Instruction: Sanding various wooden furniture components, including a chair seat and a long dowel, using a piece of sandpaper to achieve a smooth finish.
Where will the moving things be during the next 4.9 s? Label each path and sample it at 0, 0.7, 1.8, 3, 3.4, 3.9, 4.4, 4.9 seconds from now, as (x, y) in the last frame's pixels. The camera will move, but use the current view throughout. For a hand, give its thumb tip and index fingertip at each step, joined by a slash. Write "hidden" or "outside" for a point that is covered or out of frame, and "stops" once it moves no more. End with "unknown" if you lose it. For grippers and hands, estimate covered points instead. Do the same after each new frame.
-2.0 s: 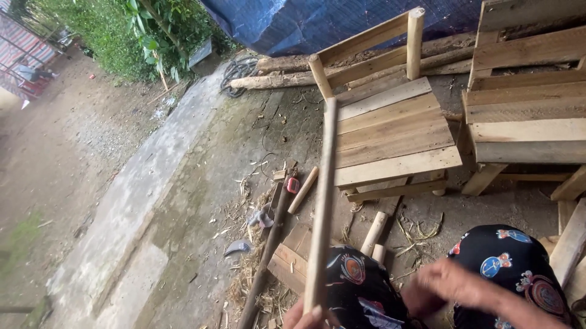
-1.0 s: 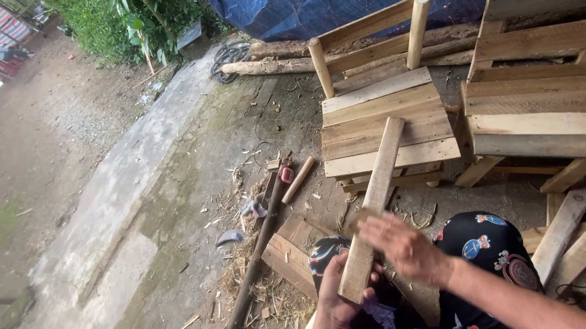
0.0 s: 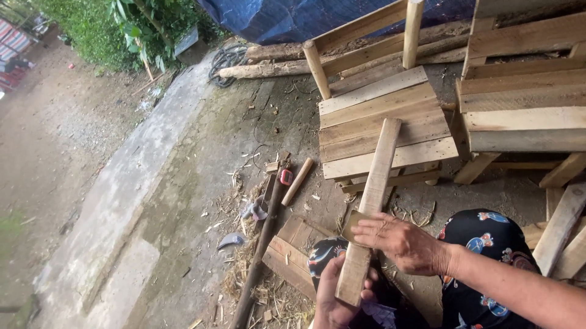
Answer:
flat wooden slat: (372, 210) (362, 202) (362, 204) (370, 201) (373, 200) (373, 202) (375, 200) (366, 210)
piece of sandpaper: (359, 227) (343, 228) (356, 192) (368, 153) (374, 139) (389, 119) (390, 122) (361, 186)
left hand: (345, 259)/(367, 249) (307, 240)/(341, 231) (308, 240)/(340, 224) (345, 259)/(353, 234) (348, 261)/(356, 234) (347, 270)/(354, 244) (349, 266)/(359, 239) (343, 266)/(350, 242)
right hand: (384, 243)/(355, 239) (362, 244)/(339, 235) (368, 202)/(350, 198) (376, 168)/(365, 159) (378, 152)/(369, 145) (387, 131)/(384, 121) (388, 132)/(386, 126) (368, 202)/(357, 192)

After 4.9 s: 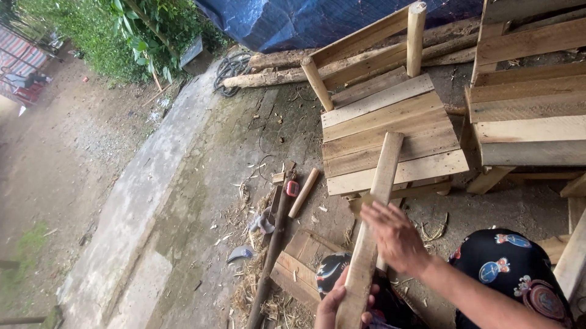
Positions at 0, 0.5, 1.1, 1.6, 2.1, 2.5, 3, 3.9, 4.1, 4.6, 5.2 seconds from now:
piece of sandpaper: (364, 205) (361, 221) (382, 143) (387, 134) (385, 162) (352, 261) (374, 180) (389, 144) (381, 172) (394, 211) (345, 272)
left hand: (346, 291)/(355, 263) (345, 288)/(356, 268) (339, 291)/(351, 270) (339, 288)/(351, 269) (341, 289)/(353, 265) (338, 286)/(354, 272) (337, 286)/(356, 267) (335, 284)/(356, 267) (335, 285)/(357, 268) (343, 287)/(351, 258) (336, 277)/(353, 265)
right hand: (372, 222)/(361, 211) (380, 233)/(359, 230) (387, 148)/(378, 148) (389, 145)/(385, 138) (387, 173)/(382, 169) (370, 285)/(349, 272) (386, 192)/(374, 190) (389, 153)/(387, 149) (386, 181)/(379, 179) (419, 210)/(402, 204) (369, 292)/(346, 283)

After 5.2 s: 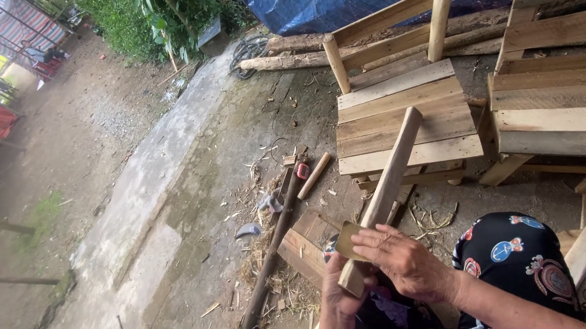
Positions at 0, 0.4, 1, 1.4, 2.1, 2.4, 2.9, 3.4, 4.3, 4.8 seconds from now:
flat wooden slat: (383, 199) (389, 200) (389, 203) (390, 202) (378, 202) (377, 205) (378, 203) (375, 207) (376, 210) (382, 204)
piece of sandpaper: (354, 241) (386, 173) (414, 111) (419, 107) (361, 214) (384, 156) (404, 119) (407, 121) (395, 153) (414, 115)
left hand: (345, 247)/(362, 239) (361, 257)/(369, 237) (361, 264)/(370, 239) (360, 262)/(371, 239) (343, 255)/(363, 240) (343, 256)/(366, 240) (341, 257)/(364, 241) (336, 253)/(361, 239) (337, 257)/(360, 241) (346, 261)/(368, 239)
right hand: (376, 261)/(355, 251) (404, 183)/(386, 179) (421, 120)/(414, 119) (424, 120)/(417, 116) (384, 228)/(363, 223) (394, 167)/(384, 161) (408, 126)/(403, 128) (411, 129)/(406, 128) (408, 166)/(398, 162) (422, 125)/(416, 122)

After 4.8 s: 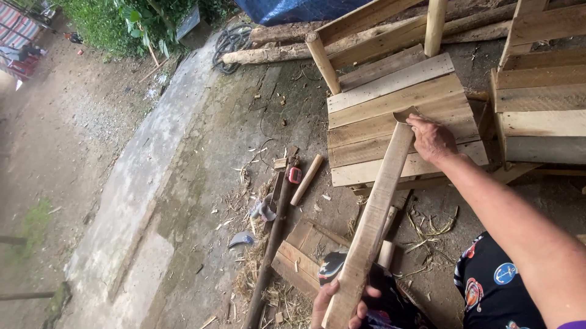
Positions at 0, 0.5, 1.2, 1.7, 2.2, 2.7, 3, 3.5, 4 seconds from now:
flat wooden slat: (375, 219) (370, 226) (370, 226) (370, 222) (367, 228) (369, 232) (373, 216) (377, 218) (381, 225)
piece of sandpaper: (407, 115) (386, 165) (385, 157) (398, 119) (384, 159) (408, 211) (337, 294) (346, 267) (369, 243)
left hand: (338, 285)/(361, 258) (337, 281)/(360, 258) (337, 282)/(360, 259) (336, 284)/(359, 258) (337, 285)/(359, 256) (339, 282)/(358, 252) (341, 259)/(355, 258) (341, 263)/(350, 254) (335, 288)/(347, 260)
right hand: (415, 125)/(409, 122) (401, 174)/(390, 170) (402, 166)/(389, 163) (406, 130)/(398, 129) (396, 169)/(388, 165) (431, 230)/(417, 211) (366, 314)/(341, 308) (384, 289)/(351, 280) (399, 264)/(371, 252)

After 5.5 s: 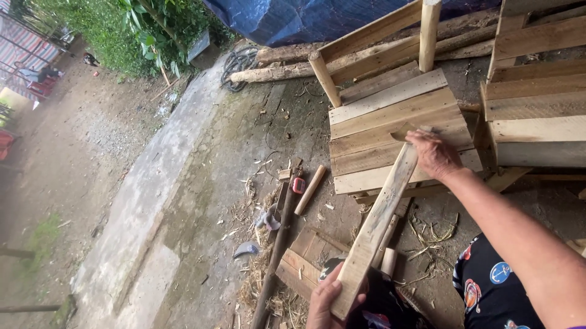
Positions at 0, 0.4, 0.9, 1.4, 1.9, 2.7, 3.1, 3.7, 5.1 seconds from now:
flat wooden slat: (382, 219) (382, 218) (383, 219) (385, 219) (386, 218) (396, 226) (407, 214) (286, 256) (324, 216)
piece of sandpaper: (405, 136) (413, 121) (394, 177) (376, 208) (408, 133) (450, 142) (400, 196) (360, 270) (333, 201)
left hand: (342, 284)/(349, 265) (342, 284)/(346, 266) (344, 284)/(346, 263) (347, 286)/(349, 264) (346, 285)/(350, 264) (374, 306)/(374, 270) (418, 300)/(398, 256) (208, 275)/(195, 224) (239, 272)/(242, 273)
right hand: (414, 140)/(407, 139) (424, 133)/(414, 126) (406, 185)/(396, 185) (404, 214)/(379, 212) (415, 140)/(413, 145) (470, 143)/(456, 133) (418, 194)/(399, 185) (375, 262)/(359, 269) (357, 200)/(343, 192)

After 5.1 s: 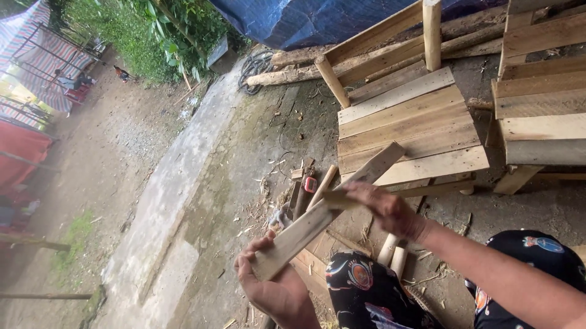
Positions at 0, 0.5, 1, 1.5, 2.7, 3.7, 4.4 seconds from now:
flat wooden slat: (327, 210) (334, 215) (334, 217) (336, 223) (332, 227) (334, 235) (331, 232)
piece of sandpaper: (339, 198) (331, 215) (365, 163) (390, 147) (372, 151) (388, 146) (366, 171)
left hand: (246, 261)/(249, 261) (267, 275)/(262, 270) (268, 279)/(263, 277) (264, 287)/(267, 289) (282, 296)/(273, 295) (283, 302)/(274, 299) (279, 297)/(267, 297)
right hand: (362, 198)/(348, 190) (355, 227)/(342, 218) (384, 176)/(373, 171) (398, 159)/(394, 167) (390, 165)/(378, 165) (396, 157)/(387, 159) (385, 176)/(371, 175)

